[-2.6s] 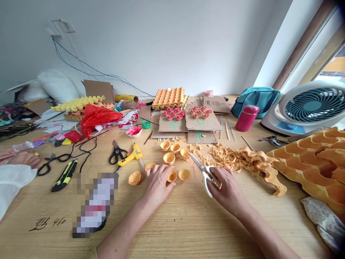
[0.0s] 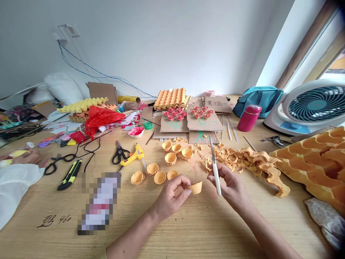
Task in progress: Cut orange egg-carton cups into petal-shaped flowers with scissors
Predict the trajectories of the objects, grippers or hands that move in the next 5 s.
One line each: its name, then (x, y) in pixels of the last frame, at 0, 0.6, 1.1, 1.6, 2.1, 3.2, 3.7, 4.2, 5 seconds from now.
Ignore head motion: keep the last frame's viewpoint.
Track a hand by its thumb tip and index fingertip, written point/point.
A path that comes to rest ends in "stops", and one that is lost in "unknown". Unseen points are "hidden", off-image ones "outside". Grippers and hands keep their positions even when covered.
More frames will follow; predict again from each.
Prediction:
white-handled scissors: (215, 167) (208, 168) (209, 168) (208, 168) (205, 170) (220, 163) (207, 174) (196, 186) (198, 185)
orange egg-carton cup: (196, 188) (193, 183) (195, 184) (191, 181) (189, 184) (193, 193) (189, 186) (178, 177) (183, 184)
left hand: (192, 190)/(190, 191) (187, 183)/(188, 183) (194, 189)/(190, 193) (186, 182)/(188, 181) (193, 189)/(185, 185) (199, 208)/(196, 183) (192, 195)/(191, 180) (185, 184)/(175, 175) (191, 191)/(180, 181)
right hand: (209, 176)/(209, 173) (201, 186)/(201, 177) (201, 181)/(201, 175) (199, 185)/(199, 176) (196, 184)/(199, 179) (211, 172)/(212, 169) (204, 185)/(211, 188) (196, 196)/(201, 198) (197, 194)/(200, 191)

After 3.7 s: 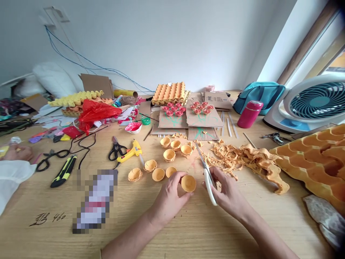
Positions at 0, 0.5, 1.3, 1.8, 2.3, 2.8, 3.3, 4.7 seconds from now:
white-handled scissors: (206, 171) (195, 183) (197, 182) (201, 177) (204, 172) (201, 173) (194, 174) (192, 176)
orange egg-carton cup: (188, 183) (177, 175) (182, 181) (190, 189) (189, 188) (189, 188) (189, 188) (187, 197)
orange egg-carton cup: (158, 175) (158, 175) (158, 175) (158, 175) (158, 175) (158, 175) (158, 174) (187, 195)
left hand: (191, 192)/(190, 178) (184, 181)/(173, 172) (190, 188)/(179, 178) (193, 200)/(190, 185) (170, 172)/(173, 164) (154, 167)/(158, 167) (159, 175)/(159, 167) (188, 206)/(193, 190)
right hand: (203, 182)/(210, 185) (195, 193)/(200, 196) (196, 192)/(199, 188) (201, 188)/(202, 184) (204, 181)/(207, 183) (201, 181)/(203, 182) (194, 182)/(199, 186) (192, 187)/(193, 185)

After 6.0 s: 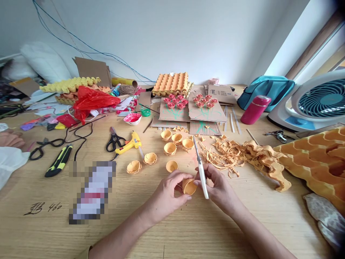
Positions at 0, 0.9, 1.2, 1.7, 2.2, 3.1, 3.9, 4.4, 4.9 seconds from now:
white-handled scissors: (201, 167) (200, 169) (209, 162) (206, 164) (200, 171) (202, 168) (204, 169) (200, 171) (207, 164)
orange egg-carton cup: (189, 188) (189, 184) (195, 174) (193, 176) (189, 181) (185, 180) (184, 185) (185, 189) (193, 184)
orange egg-carton cup: (190, 187) (189, 182) (195, 172) (193, 175) (188, 180) hidden (187, 185) (187, 189) (195, 184)
orange egg-carton cup: (172, 167) (172, 167) (172, 167) (173, 165) (186, 179) (185, 178) (189, 185) (191, 191) (174, 170)
left hand: (190, 198)/(195, 180) (190, 190)/(196, 184) (173, 171)/(174, 159) (174, 169)/(176, 157) (186, 187)/(191, 172) (189, 186)/(188, 172) (193, 198)/(192, 178) (194, 203)/(197, 184) (178, 176)/(176, 164)
right hand: (193, 180)/(197, 178) (191, 193)/(193, 178) (196, 180)/(200, 168) (194, 183)/(197, 171) (189, 191)/(193, 176) (190, 187)/(193, 174) (193, 183)/(196, 175) (194, 183)/(196, 179) (196, 175)/(200, 169)

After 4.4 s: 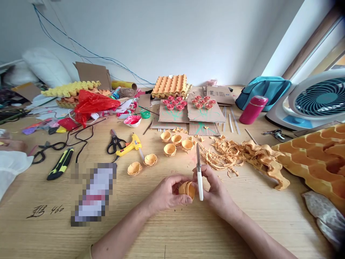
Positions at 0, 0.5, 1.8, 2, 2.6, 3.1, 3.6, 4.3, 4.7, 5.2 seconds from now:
white-handled scissors: (199, 171) (205, 164) (203, 165) (205, 162) (203, 171) (193, 181) (190, 184) stops
orange egg-carton cup: (184, 189) (192, 184) (193, 186) (192, 186) (178, 160) (171, 155) (174, 156) stops
orange egg-carton cup: (187, 189) (194, 184) (193, 184) hidden hidden hidden hidden hidden hidden hidden
orange egg-carton cup: (190, 190) (173, 170) (158, 165) stops
left hand: (193, 202)/(196, 184) (178, 177)/(175, 164) (190, 193)/(193, 196) (191, 189)/(190, 190) (174, 163)/(175, 163) (167, 158)/(166, 158) (170, 160)/(169, 160) (170, 160)/(172, 161) stops
right hand: (194, 183)/(195, 179) (195, 175)/(199, 169) (192, 180)/(196, 171) (197, 176)/(198, 170) (200, 179)/(198, 183) (193, 190)/(193, 198) (187, 195)/(192, 201) (186, 196)/(190, 203) (187, 195)/(191, 202) (185, 193)/(194, 202)

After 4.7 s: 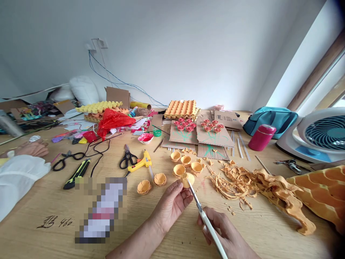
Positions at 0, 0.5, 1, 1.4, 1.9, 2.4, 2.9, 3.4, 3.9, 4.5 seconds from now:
white-handled scissors: (202, 212) (200, 212) (199, 214) (199, 215) (199, 216) (198, 213) (201, 211) (216, 193) (227, 192) (212, 201)
orange egg-carton cup: (188, 180) (188, 180) (186, 181) (185, 182) (185, 183) (185, 180) (181, 179) (196, 213) (205, 203) (193, 184)
left hand: (183, 183)/(184, 184) (185, 183)/(186, 183) (197, 191)/(191, 193) (198, 192)/(192, 196) (197, 191)/(191, 197) (192, 187)/(191, 192) (180, 179)/(177, 182) (197, 200)/(188, 212) (206, 212)/(205, 212) (193, 192)/(190, 195)
right hand: (198, 224)/(201, 234) (197, 221)/(205, 235) (196, 223)/(205, 235) (197, 225)/(207, 237) (196, 226)/(207, 238) (196, 224)/(205, 234) (198, 223)/(204, 234) (208, 212)/(204, 201) (216, 204)/(212, 194) (209, 213)/(203, 213)

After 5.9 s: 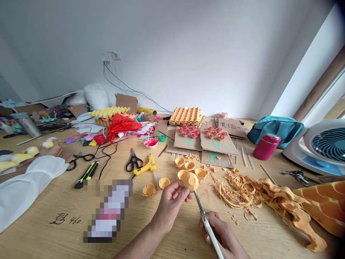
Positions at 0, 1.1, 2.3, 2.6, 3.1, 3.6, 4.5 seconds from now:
orange egg-carton cup: (190, 181) (195, 185) (190, 187) (189, 187) (187, 180) (183, 181) (188, 185)
left hand: (190, 188)/(190, 194) (194, 192)/(194, 195) (198, 191)/(195, 199) (198, 191)/(194, 200) (189, 185)/(188, 189) (181, 183)/(183, 184) (182, 182)/(182, 188)
right hand: (203, 232)/(203, 238) (205, 230)/(208, 240) (199, 234)/(209, 245) (197, 236)/(207, 246) (200, 234)/(204, 244) stops

